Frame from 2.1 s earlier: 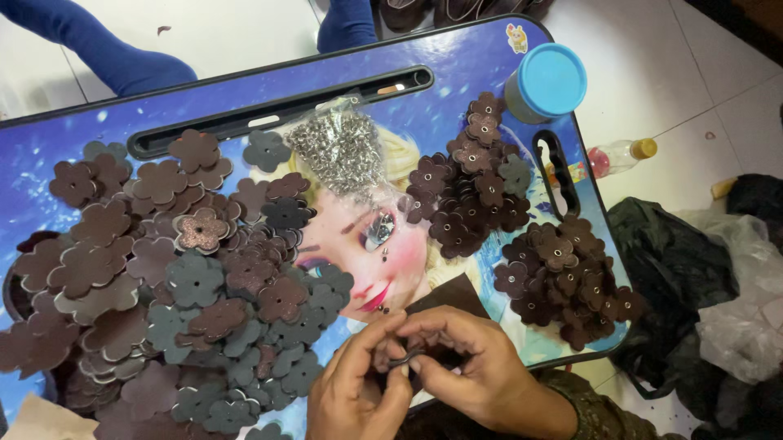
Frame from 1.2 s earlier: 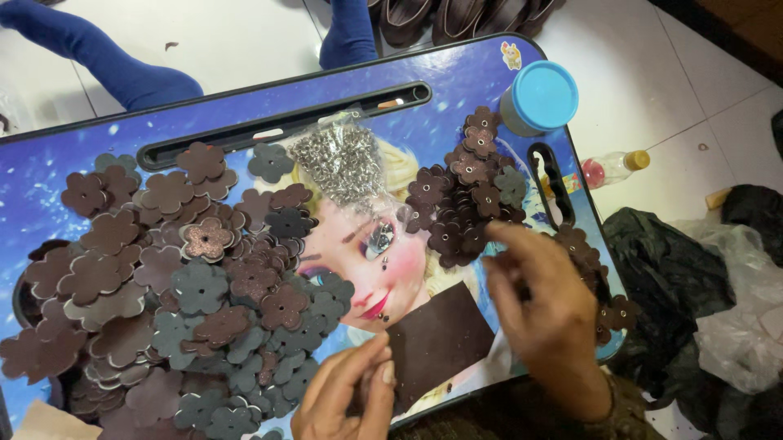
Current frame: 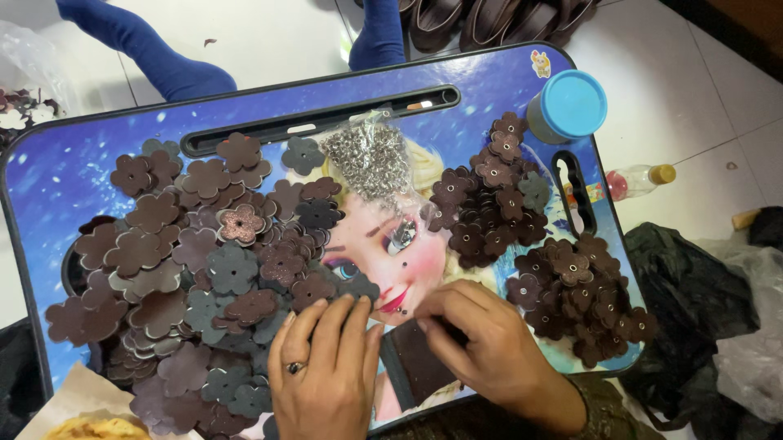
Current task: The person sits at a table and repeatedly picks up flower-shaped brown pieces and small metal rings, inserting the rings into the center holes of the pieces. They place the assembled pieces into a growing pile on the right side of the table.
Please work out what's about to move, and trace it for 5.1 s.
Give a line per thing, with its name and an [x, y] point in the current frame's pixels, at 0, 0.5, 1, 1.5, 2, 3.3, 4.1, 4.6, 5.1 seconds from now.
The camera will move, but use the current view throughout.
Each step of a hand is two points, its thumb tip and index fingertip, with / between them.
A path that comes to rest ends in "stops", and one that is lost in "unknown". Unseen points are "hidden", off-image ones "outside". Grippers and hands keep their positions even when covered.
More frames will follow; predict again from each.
brown leather flower: hidden [379, 325] [419, 357] [428, 358] [438, 357] [448, 364] [585, 343] hidden hidden
left hand: [378, 326]/[362, 300] [385, 342]/[387, 330] [415, 378]/[399, 343] [415, 369]/[408, 344] [428, 379]/[425, 347] [445, 377]/[432, 335] [460, 367]/[447, 330] [409, 376]/[398, 362] [373, 385]/[361, 365]
right hand: [425, 324]/[423, 312] [435, 322]/[433, 311] [450, 331]/[449, 319] [463, 382]/[461, 372] [455, 375]/[453, 363] [466, 377]/[463, 344] [593, 360]/[600, 334] [597, 279]/[610, 260] [422, 276]/[395, 219]

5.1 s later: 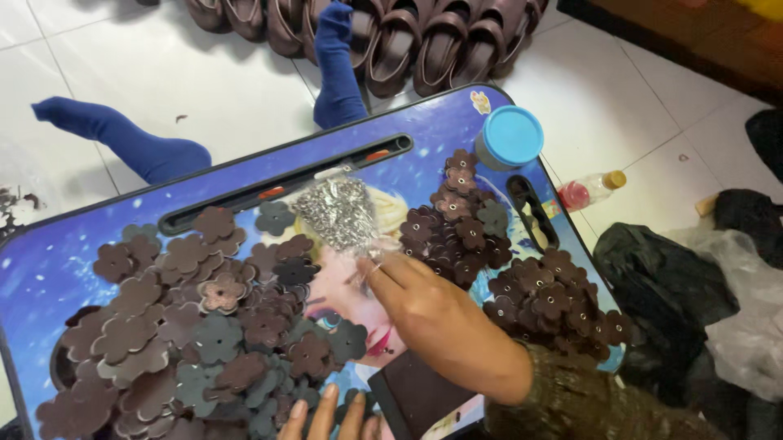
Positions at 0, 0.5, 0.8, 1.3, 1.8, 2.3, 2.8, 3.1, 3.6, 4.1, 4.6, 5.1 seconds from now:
brown leather flower: hidden hidden hidden [361, 431] [397, 411] [422, 400] [427, 409] [432, 414] [433, 410] [454, 418] [520, 353] hidden
left hand: [372, 416]/[357, 399] [351, 422]/[317, 403] [349, 429]/[327, 409] outside [392, 427]/[373, 399] [424, 426]/[381, 374] [431, 431]/[395, 381] [428, 435]/[408, 387] [431, 429]/[390, 375] [443, 433]/[411, 390] [432, 406]/[415, 373] [377, 376]/[370, 362]
right hand: [393, 302]/[359, 255] [382, 352]/[368, 336] [408, 361]/[404, 350] [410, 419]/[402, 411] [446, 426]/[435, 419] [449, 423]/[446, 416] [445, 422]/[441, 414] [447, 424]/[447, 403] [458, 410]/[444, 377] [470, 432]/[457, 402] [523, 370]/[520, 335] [461, 342]/[460, 330]

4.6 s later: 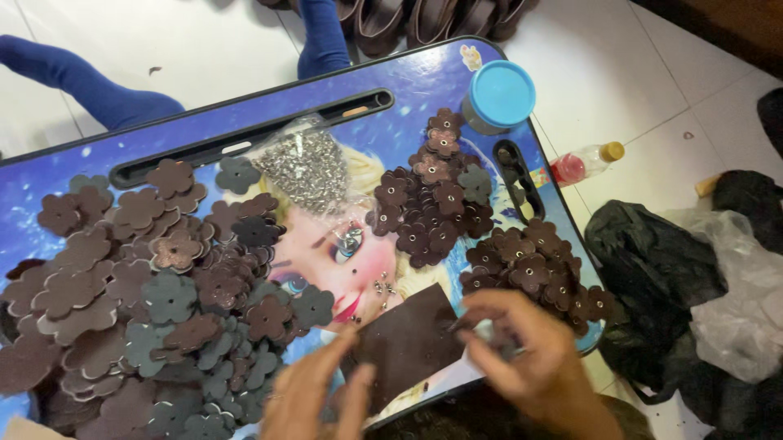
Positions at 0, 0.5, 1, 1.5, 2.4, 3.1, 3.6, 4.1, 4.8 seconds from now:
brown leather flower: hidden hidden hidden hidden [379, 359] [393, 365] [384, 373] [408, 404] [474, 326]
small metal eyelet: hidden hidden hidden [375, 345] [381, 373] [382, 374] [383, 374] hidden hidden
left hand: [365, 375]/[346, 339] [294, 340]/[283, 324] [302, 331]/[290, 306] [313, 337]/[309, 312] [369, 377]/[369, 350] [376, 382]/[379, 362] [375, 385]/[367, 354] [403, 414]/[392, 360] [267, 362]/[239, 344]
right hand: [467, 341]/[467, 302] [393, 306]/[391, 292] [377, 305]/[377, 293] [383, 351]/[385, 338] [393, 381]/[394, 364] [400, 377]/[406, 348] [411, 371]/[398, 344] [424, 414]/[415, 373] [465, 324]/[478, 302]

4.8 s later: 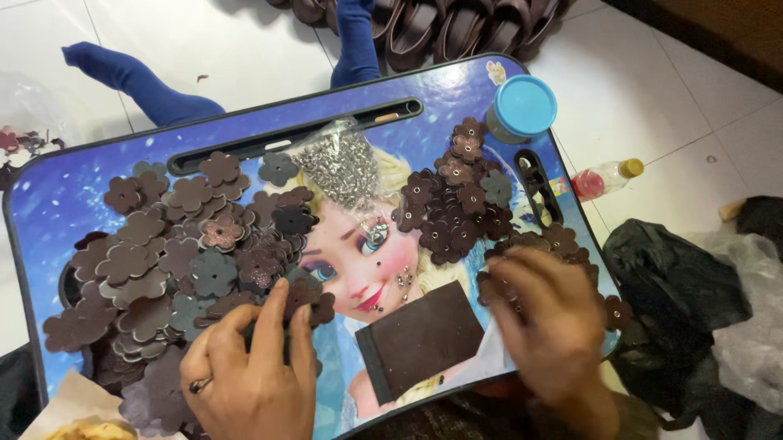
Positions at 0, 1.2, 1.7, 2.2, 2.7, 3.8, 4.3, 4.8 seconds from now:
brown leather flower: [302, 296] [376, 346] [389, 355] [390, 362] [401, 379] [511, 322] hidden hidden
left hand: [301, 310]/[279, 288] [344, 371]/[332, 332] [368, 393]/[358, 344] [370, 402]/[360, 360] [395, 410]/[368, 360] [339, 395]/[330, 376] outside/[223, 430] outside
right hand: [485, 286]/[499, 262] [394, 382]/[391, 377] [394, 395]/[394, 386] [388, 400]/[391, 389] [414, 413]/[403, 378] [524, 337]/[534, 320] [382, 308]/[374, 295] [380, 324]/[380, 310]

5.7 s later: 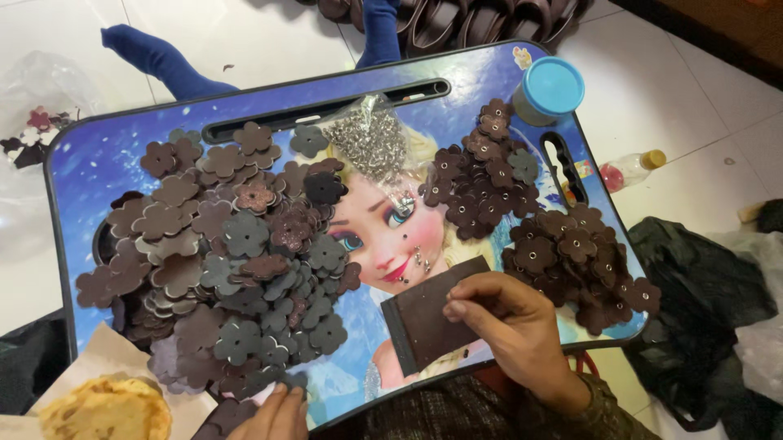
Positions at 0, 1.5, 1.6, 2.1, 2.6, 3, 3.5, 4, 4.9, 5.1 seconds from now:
brown leather flower: hidden [407, 313] [405, 314] [413, 321] [405, 325] [412, 335] [472, 306] hidden hidden hidden
small metal eyelet: [448, 299] hidden hidden hidden [404, 325] hidden hidden hidden hidden hidden
left hand: [303, 400]/[294, 391] [399, 335]/[397, 308] [397, 335]/[397, 309] [398, 342]/[399, 325] [396, 334]/[371, 292] [407, 349]/[395, 305] [410, 351]/[394, 312] [316, 335]/[307, 322] [323, 342]/[312, 319] [330, 331]/[319, 310]
right hand: [461, 307]/[459, 294] [422, 330]/[418, 318] [421, 330]/[418, 318] [414, 331]/[423, 316] [434, 324]/[425, 292] [421, 344]/[416, 310] [459, 322]/[464, 285] [429, 262]/[436, 253] [424, 307]/[415, 294] [426, 317]/[420, 304]

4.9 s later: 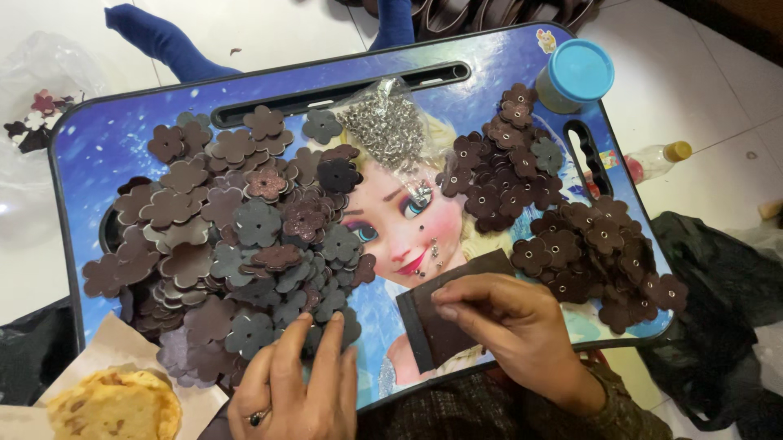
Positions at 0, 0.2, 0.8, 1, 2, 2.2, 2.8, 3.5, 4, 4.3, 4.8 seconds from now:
brown leather flower: hidden hidden [415, 340] [411, 335] [401, 324] [401, 326] [406, 342] [416, 351] [405, 370] hidden hidden
left hand: [346, 347]/[335, 324] [353, 337]/[342, 314] [391, 342]/[395, 323] [389, 346]/[381, 314] [387, 338]/[397, 322] [388, 340]/[396, 322] [397, 351]/[394, 327] [405, 364]/[399, 347] [396, 372]/[399, 360] [376, 369]/[351, 344] [412, 372]/[400, 343]
right hand: [454, 312]/[444, 298] [455, 322]/[448, 308] [463, 337]/[460, 325] [459, 345]/[451, 335] [418, 344]/[412, 329] [418, 344]/[414, 332] [425, 350]/[417, 313] [428, 363]/[415, 327] [426, 371]/[414, 334] [507, 242]/[507, 207] [469, 274]/[471, 260]

